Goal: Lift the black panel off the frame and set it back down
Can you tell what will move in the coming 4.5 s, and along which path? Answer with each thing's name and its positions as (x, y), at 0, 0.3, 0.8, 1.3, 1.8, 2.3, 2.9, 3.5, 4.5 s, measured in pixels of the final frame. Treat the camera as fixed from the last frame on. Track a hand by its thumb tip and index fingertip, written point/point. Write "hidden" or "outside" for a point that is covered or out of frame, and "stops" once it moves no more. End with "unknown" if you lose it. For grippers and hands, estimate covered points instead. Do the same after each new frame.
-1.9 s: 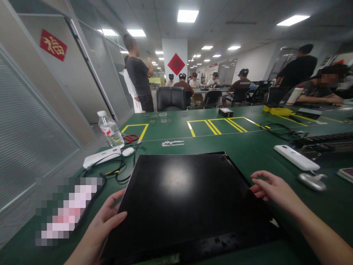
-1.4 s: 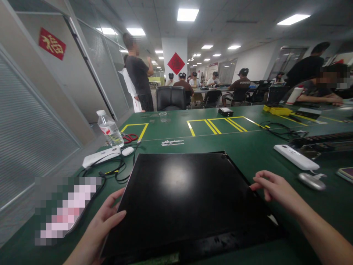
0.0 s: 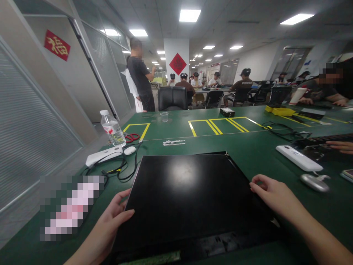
left hand: (139, 207)/(135, 188) (140, 209)/(136, 190) (139, 208)/(136, 186) (131, 208)/(134, 189) (133, 211)/(135, 196) (134, 209)/(136, 196) (131, 246)/(150, 218) (128, 245)/(152, 229) (130, 246)/(153, 233)

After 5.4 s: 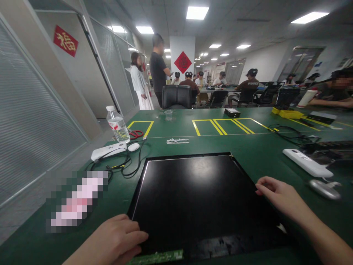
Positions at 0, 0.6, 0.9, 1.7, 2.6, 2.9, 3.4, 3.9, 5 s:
left hand: (139, 242)/(149, 243) (135, 245)/(142, 248) (136, 244)/(142, 251) (133, 243)/(141, 251) (134, 210)/(134, 212) (131, 209)/(132, 213) (130, 210)/(132, 214) (132, 209)/(128, 217) (135, 194)/(123, 205)

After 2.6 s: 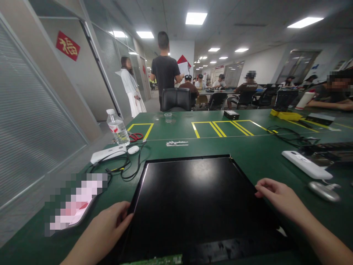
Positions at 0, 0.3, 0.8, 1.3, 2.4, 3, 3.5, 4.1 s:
left hand: (133, 214)/(133, 216) (130, 213)/(131, 217) (129, 214)/(131, 217) (131, 212)/(127, 221) (134, 198)/(122, 208) (139, 201)/(130, 192) (136, 201)/(135, 189) (132, 201)/(137, 189)

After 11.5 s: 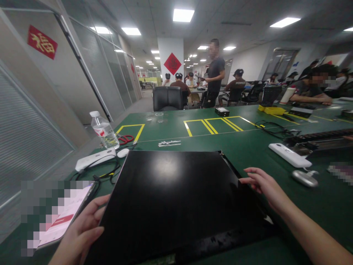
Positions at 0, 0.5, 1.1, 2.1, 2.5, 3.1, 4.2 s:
black flat display panel: (172, 198) (173, 198) (176, 199) (182, 199) stops
left hand: (113, 224)/(113, 197) (116, 225)/(118, 197) (121, 223)/(122, 198) (125, 221)/(126, 197) (128, 221)/(126, 199) (128, 206)/(128, 196) (127, 204)/(128, 190)
right hand: (247, 173)/(244, 171) (248, 171)/(246, 172) (246, 172)/(246, 172) (241, 182)/(241, 179) (241, 184)/(240, 182) (242, 184)/(241, 187) (242, 183)/(241, 186)

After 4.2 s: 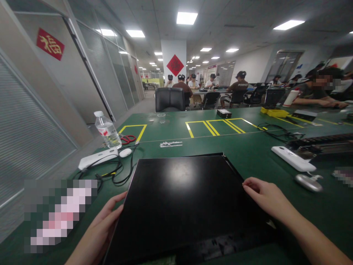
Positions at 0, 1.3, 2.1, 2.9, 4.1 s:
left hand: (130, 204)/(130, 189) (128, 210)/(131, 199) (128, 211)/(132, 199) (128, 227)/(133, 202) unknown

